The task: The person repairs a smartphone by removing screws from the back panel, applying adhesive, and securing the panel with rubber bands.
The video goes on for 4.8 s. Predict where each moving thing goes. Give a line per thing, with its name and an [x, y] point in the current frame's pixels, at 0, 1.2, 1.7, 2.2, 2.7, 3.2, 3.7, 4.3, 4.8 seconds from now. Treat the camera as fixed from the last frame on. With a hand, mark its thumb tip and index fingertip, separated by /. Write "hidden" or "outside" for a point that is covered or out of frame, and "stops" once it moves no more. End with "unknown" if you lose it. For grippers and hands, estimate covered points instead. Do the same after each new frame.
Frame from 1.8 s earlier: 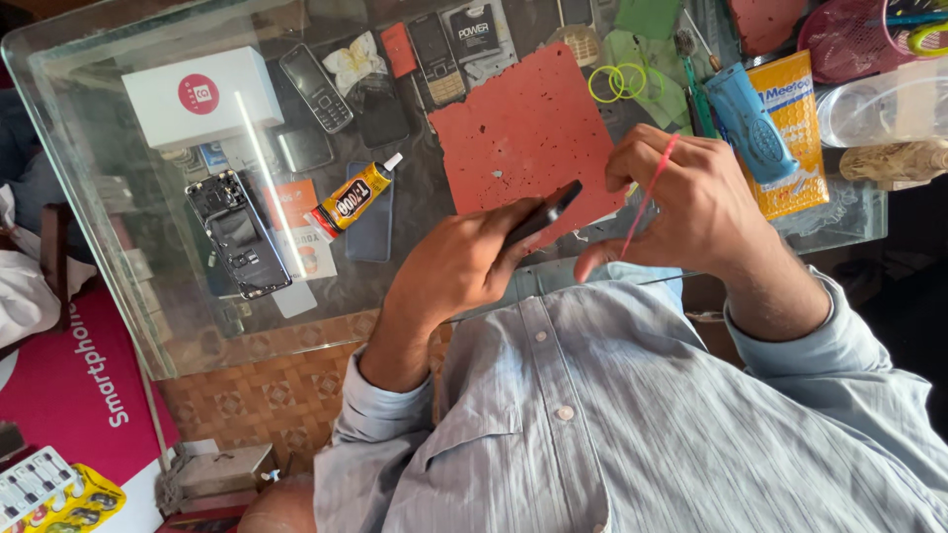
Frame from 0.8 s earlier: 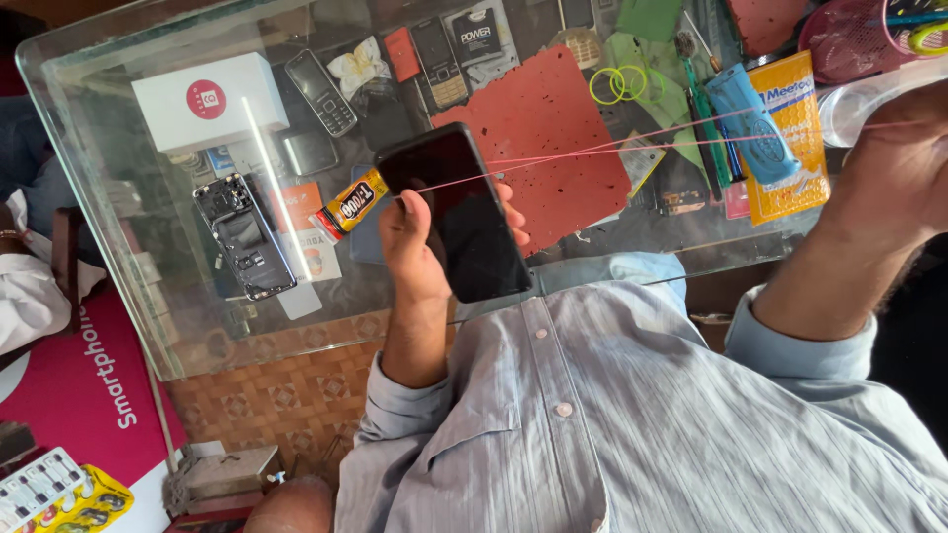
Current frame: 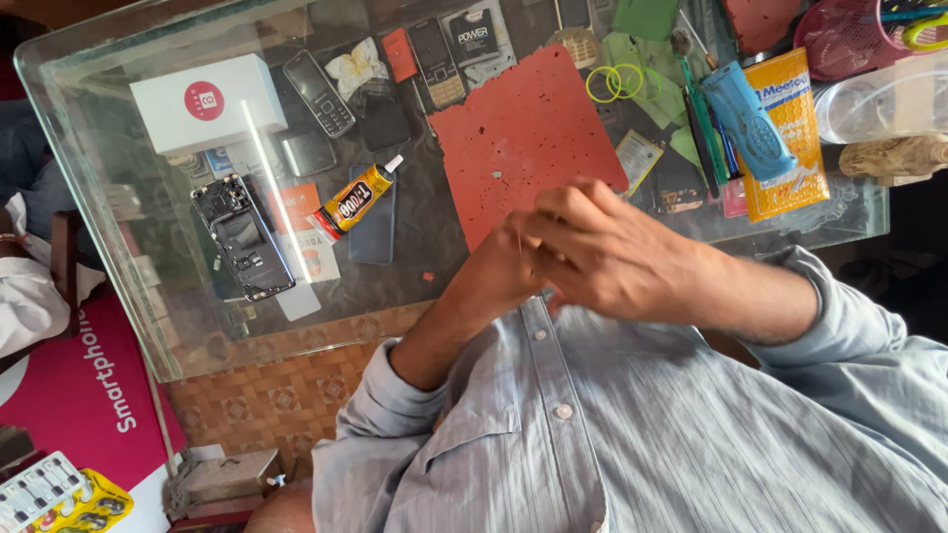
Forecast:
black smartphone: hidden [570, 241] [524, 227] [515, 242] [530, 244] [539, 250] [530, 246] [530, 227] [540, 225]
pink rubber band: hidden [589, 237] [536, 197] [554, 197] [536, 209] [548, 216] [538, 219] [585, 184] [568, 215]
left hand: [573, 269]/[564, 255] [564, 256]/[563, 248] [522, 198]/[543, 213] [449, 199]/[544, 200] [469, 201]/[555, 200] [476, 205]/[564, 207] [464, 206]/[557, 200] [462, 188]/[558, 182] [487, 232]/[512, 232]
right hand: [551, 306]/[510, 252] [583, 286]/[580, 176] [573, 288]/[575, 252] [657, 198]/[685, 184] [580, 198]/[596, 187] [591, 204]/[615, 206] [583, 206]/[606, 197] [806, 152]/[755, 191] [574, 225]/[567, 160]

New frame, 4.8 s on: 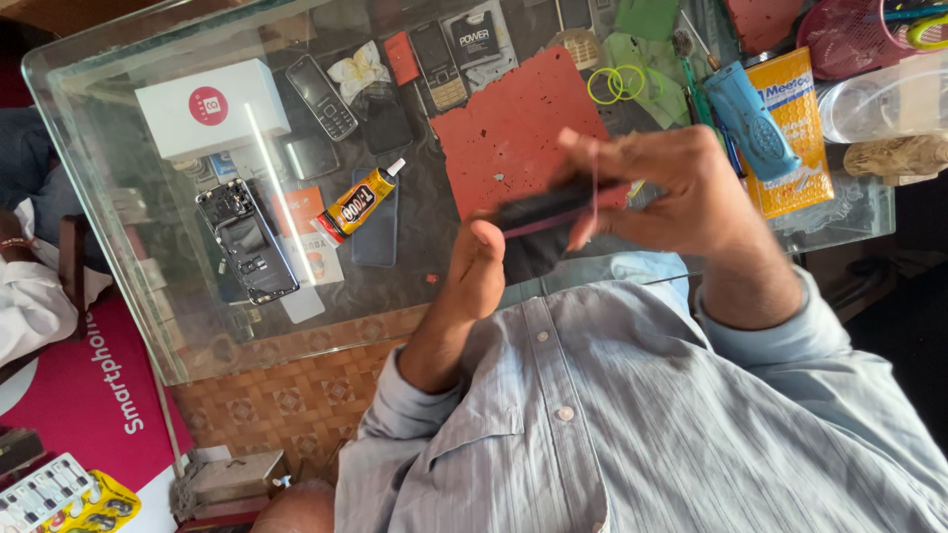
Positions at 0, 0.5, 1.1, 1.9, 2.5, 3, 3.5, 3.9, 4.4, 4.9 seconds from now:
black smartphone: [542, 225] [578, 266] [520, 242] [465, 214] [486, 204] [384, 212] [458, 208] [524, 264] [557, 248] [471, 216]
pink rubber band: [570, 215] [550, 215] [529, 216] [455, 177] [470, 172] [353, 181] [398, 194] [438, 291] [471, 283] [500, 276]
yellow-green rubber band: [604, 86] [604, 86] [604, 86] [605, 83] [571, 151] [581, 158] [621, 204] [611, 221] [580, 226] [573, 180]
left hand: [489, 232]/[514, 233] [555, 245]/[544, 294] [477, 195]/[545, 208] [401, 183]/[489, 161] [407, 220]/[509, 151] [335, 218]/[408, 177] [439, 210]/[440, 161] [522, 231]/[509, 164] [590, 271]/[592, 235] [386, 187]/[512, 191]
right hand: [576, 225]/[568, 160] [565, 289]/[567, 256] [571, 231]/[581, 172] [613, 109]/[617, 96] [593, 144]/[591, 158] [692, 176]/[648, 200] [576, 245]/[600, 168] [579, 248]/[587, 226] [582, 257]/[576, 239] [824, 108]/[776, 173]

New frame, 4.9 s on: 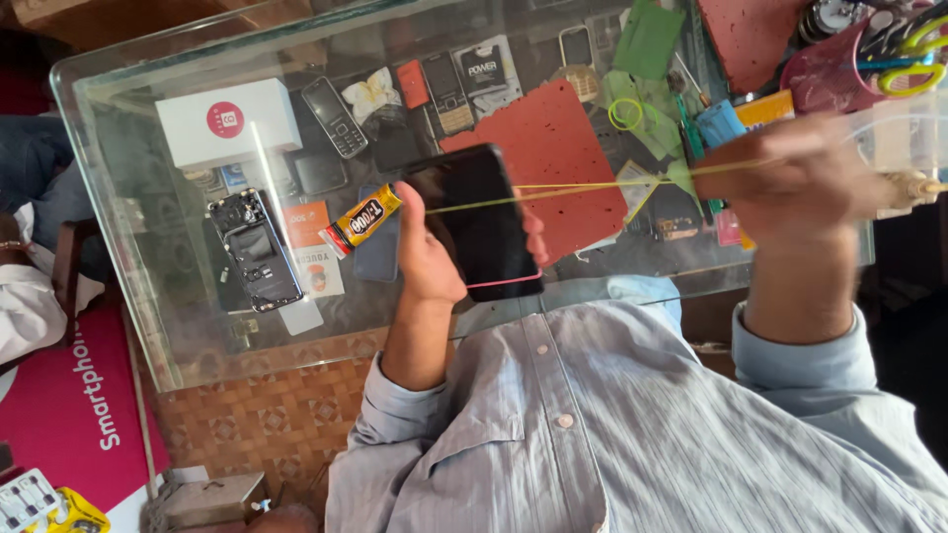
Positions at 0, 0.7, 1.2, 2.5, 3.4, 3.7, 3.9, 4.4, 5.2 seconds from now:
black smartphone: [477, 222] [565, 236] [491, 239] [518, 240] [533, 251] [547, 250] [548, 237] [579, 262] [512, 247]
pink rubber band: [504, 281] [497, 289] [493, 294] [518, 296] [528, 311] [549, 308] [573, 301] [541, 303] [496, 307]
yellow-green rubber band: [578, 188] [632, 220] [535, 202] [552, 208] [556, 220] [585, 223] [563, 202] [576, 264] [522, 213]
left hand: [396, 192]/[517, 199] [561, 249]/[573, 241] [490, 210]/[524, 220] [530, 218]/[552, 212] [469, 219]/[561, 215] [470, 219]/[583, 208] [480, 228]/[567, 207] [571, 276]/[564, 284] [463, 191]/[546, 212]
right hand: [813, 126]/[769, 187] [594, 291]/[598, 160] [685, 291]/[688, 274] [607, 279]/[618, 251] [690, 220]/[690, 203] [813, 219]/[766, 234] [859, 148]/[785, 134] [572, 309]/[557, 242] [574, 221]/[577, 176]

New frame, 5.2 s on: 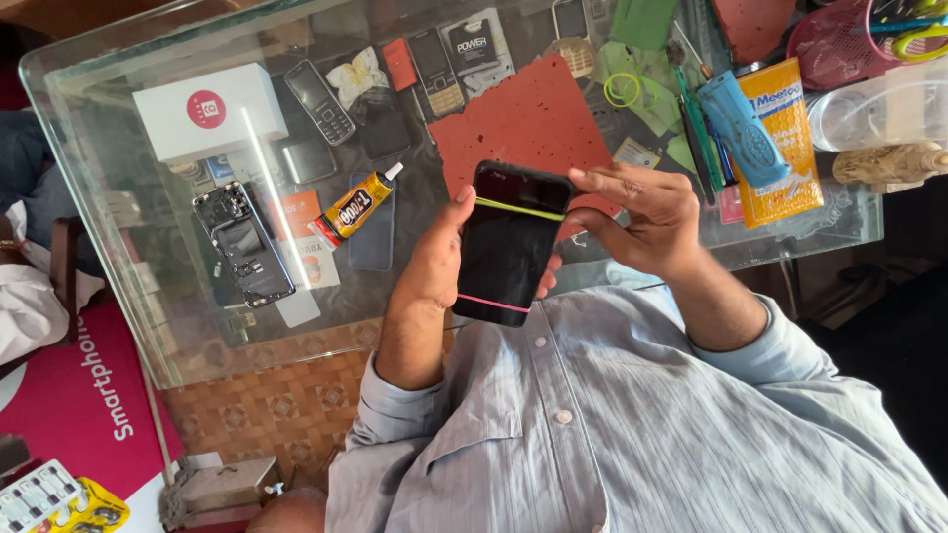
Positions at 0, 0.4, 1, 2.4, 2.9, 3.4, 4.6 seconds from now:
black smartphone: [510, 243] [468, 208] [495, 212] [552, 246] [549, 250] [443, 199] [545, 235]
pink rubber band: [493, 303] [492, 259] [528, 264] hidden hidden [465, 277] [523, 295]
yellow-green rubber band: [518, 209] [447, 163] [475, 180] hidden hidden [424, 148] [548, 216]
yellow-green rubber band: [622, 89] [628, 91] [586, 157] [563, 229] [553, 222] [598, 183] [613, 172]
left hand: [459, 186]/[544, 206] [375, 180]/[484, 160] [457, 220]/[525, 162] [525, 240]/[567, 240] [578, 255]/[556, 234] [371, 193]/[475, 196] [524, 239]/[562, 244]
right hand: [573, 215]/[575, 169] [637, 112]/[640, 99] [608, 142]/[612, 146] [566, 256]/[558, 230] [566, 266]/[568, 225] outside/[922, 169] [623, 246]/[565, 126]

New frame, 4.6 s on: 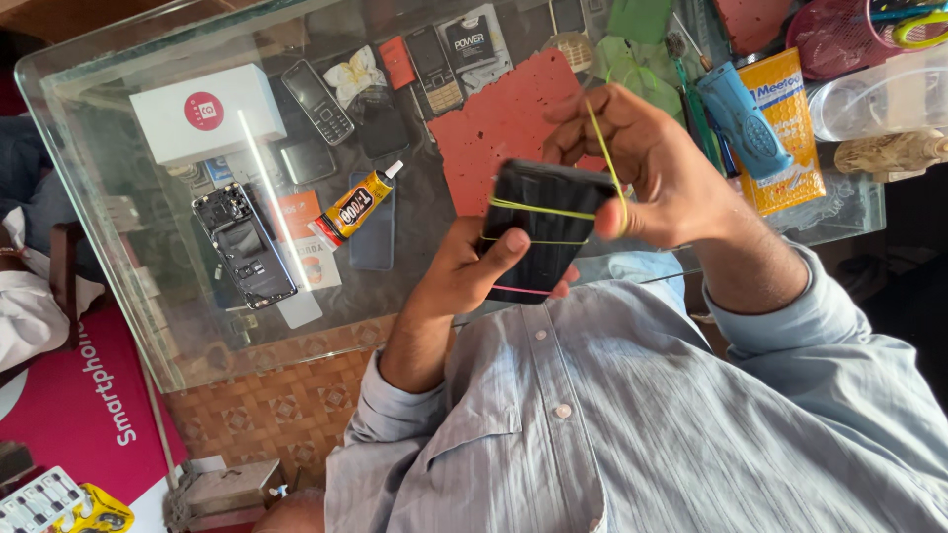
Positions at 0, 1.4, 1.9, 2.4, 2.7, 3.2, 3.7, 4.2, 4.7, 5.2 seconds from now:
black smartphone: [541, 230] [509, 222] [482, 209] [488, 209] [495, 215] [554, 241] [533, 224] [503, 217] [509, 217] [539, 241]
pink rubber band: [520, 290] [502, 296] [492, 283] [521, 277] [524, 281] [528, 297] [513, 289] [504, 290] [543, 290] [548, 296]
yellow-green rubber band: [542, 210] [512, 175] [477, 160] [474, 173] [483, 182] [560, 221] [541, 190] [502, 164] [493, 179] [539, 228]
yellow-green rubber band: [604, 163] [533, 225] [538, 205] [569, 180] [576, 186] [620, 194] [541, 228] [551, 205] [560, 204] [643, 217]
left hand: [518, 233]/[558, 238] [449, 204]/[543, 212] [414, 193]/[525, 200] [426, 212]/[531, 193] [441, 224]/[534, 197] [533, 243]/[565, 258] [528, 220]/[544, 237] [448, 208]/[538, 214] [444, 223]/[554, 206] [518, 251]/[530, 254]
right hand: [616, 237]/[556, 119] [563, 229]/[573, 206] [623, 220]/[669, 223] [853, 102]/[863, 9] [640, 142]/[677, 54] [617, 304]/[579, 134] [582, 347]/[563, 319] [732, 230]/[750, 238] [834, 166]/[785, 98] [625, 290]/[617, 136]

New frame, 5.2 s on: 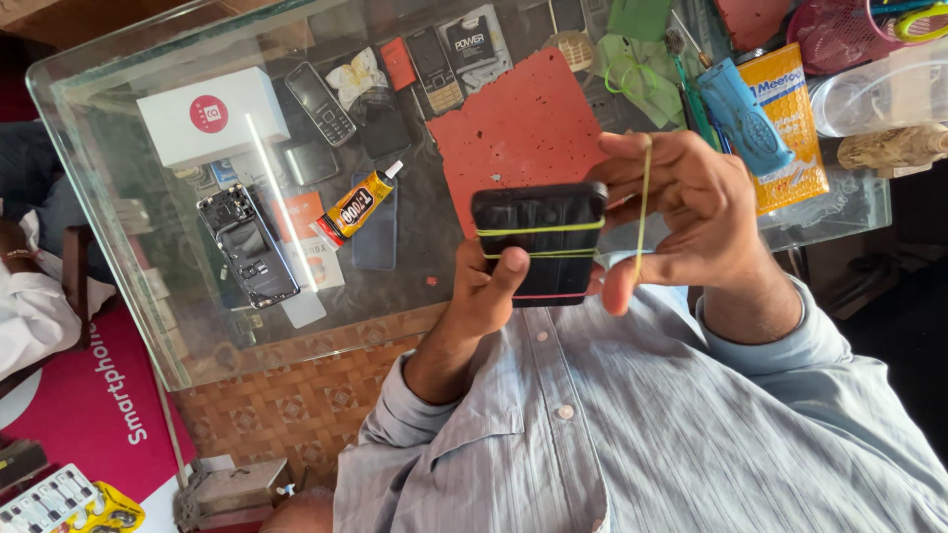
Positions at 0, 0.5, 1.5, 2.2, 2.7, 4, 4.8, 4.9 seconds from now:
black smartphone: [539, 241] [540, 243] [536, 245] [538, 242] [543, 248] [548, 250] [551, 229] [563, 214]
pink rubber band: [548, 296] [542, 298] [504, 317] [516, 313] [527, 308] [522, 309] [558, 289] [587, 272]
yellow-green rubber band: [539, 228] [540, 228] [553, 200] [552, 191] [549, 225] [560, 223] [543, 190] [543, 185]
yellow-green rubber band: [641, 216] [659, 186] [538, 238] [540, 231] [542, 252] [547, 255] [554, 223] [558, 217]
left hand: [518, 251]/[530, 255] [516, 257]/[558, 243] [481, 207]/[562, 251] [491, 202]/[574, 239] [489, 202]/[578, 217] [501, 208]/[568, 246] [509, 213]/[540, 192] [504, 213]/[503, 180]
right hand: [623, 289]/[614, 136] [651, 275]/[622, 122] [601, 232]/[616, 163] [588, 239]/[619, 157] [601, 221]/[601, 181] [606, 217]/[613, 179] [577, 180]/[569, 136] [577, 158]/[568, 122]

